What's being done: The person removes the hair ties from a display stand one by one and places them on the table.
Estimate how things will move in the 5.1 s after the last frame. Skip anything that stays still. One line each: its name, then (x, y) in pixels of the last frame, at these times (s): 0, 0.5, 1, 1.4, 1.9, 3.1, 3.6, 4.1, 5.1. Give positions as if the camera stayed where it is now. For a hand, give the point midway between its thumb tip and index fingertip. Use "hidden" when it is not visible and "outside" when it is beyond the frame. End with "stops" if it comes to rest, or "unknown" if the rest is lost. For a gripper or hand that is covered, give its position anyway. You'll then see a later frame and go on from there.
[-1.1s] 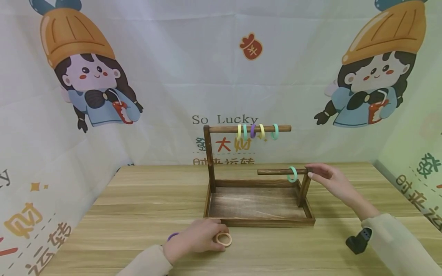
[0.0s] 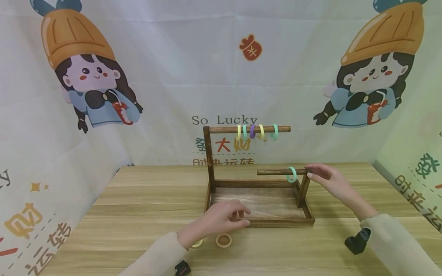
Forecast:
mint green hair tie: (292, 175) (292, 175) (292, 175) (292, 175) (292, 175) (292, 175) (293, 174) (293, 174) (280, 172)
left hand: (243, 213) (249, 197) (248, 180) (254, 174) (264, 169) (284, 170) (284, 173) (285, 171) (274, 170)

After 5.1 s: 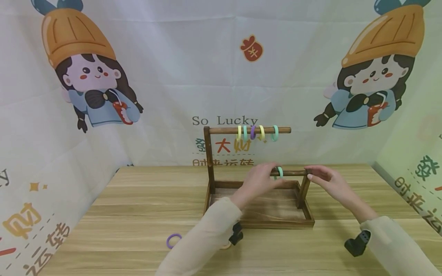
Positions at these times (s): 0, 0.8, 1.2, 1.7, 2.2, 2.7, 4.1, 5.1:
mint green hair tie: (280, 173) (265, 169) (256, 168) (247, 172) (247, 182) (247, 191) (254, 218) (251, 239)
left hand: (274, 171) (261, 167) (254, 166) (245, 168) (244, 178) (243, 187) (251, 214) (248, 234)

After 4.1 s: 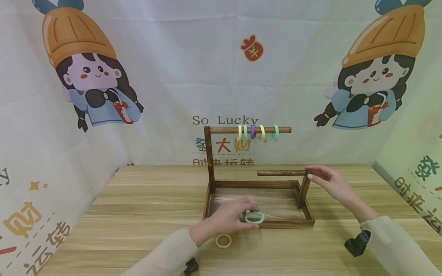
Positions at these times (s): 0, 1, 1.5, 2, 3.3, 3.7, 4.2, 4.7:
mint green hair tie: (254, 218) (251, 239) stops
left hand: (251, 213) (248, 234) (248, 237) (247, 234) (210, 196) (206, 199) (206, 201) unknown
right hand: (295, 168) (295, 168) (295, 168) (295, 168) (298, 146) (292, 135) (276, 131) (266, 133)

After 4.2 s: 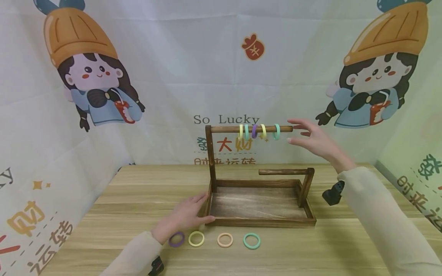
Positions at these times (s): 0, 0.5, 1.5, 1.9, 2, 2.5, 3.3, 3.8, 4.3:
mint green hair tie: (278, 132) (278, 132) (276, 132) (277, 132) (277, 132) (281, 131) (291, 131) (305, 134) (314, 142)
right hand: (277, 131) (267, 133) (265, 131) (266, 131) (267, 131) (270, 130) (279, 130) (291, 132) (300, 140)

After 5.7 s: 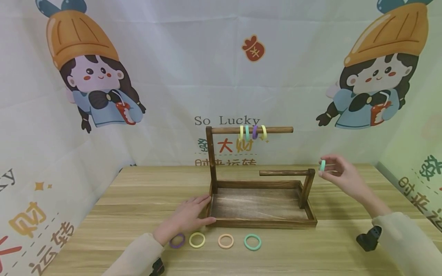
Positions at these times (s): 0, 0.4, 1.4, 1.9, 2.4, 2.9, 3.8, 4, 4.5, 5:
mint green hair tie: (323, 166) (324, 174) (320, 197) (310, 209) (300, 224) (292, 234) (278, 242) stops
right hand: (307, 163) (309, 170) (306, 191) (295, 203) (285, 217) (278, 226) (265, 235) (264, 235) (268, 212) (274, 176)

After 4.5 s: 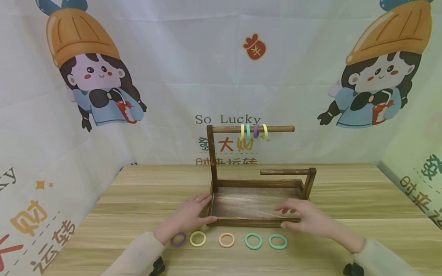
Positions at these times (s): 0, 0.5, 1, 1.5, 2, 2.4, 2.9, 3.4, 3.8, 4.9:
yellow hair tie: (265, 131) (265, 131) (265, 131) (265, 131) (265, 131) (265, 131) (265, 131) (266, 131) (270, 131) (276, 131)
right hand: (268, 211) (275, 176) (277, 151) (276, 134) (269, 125) (259, 125) (256, 131) (253, 133) (258, 133) (264, 133)

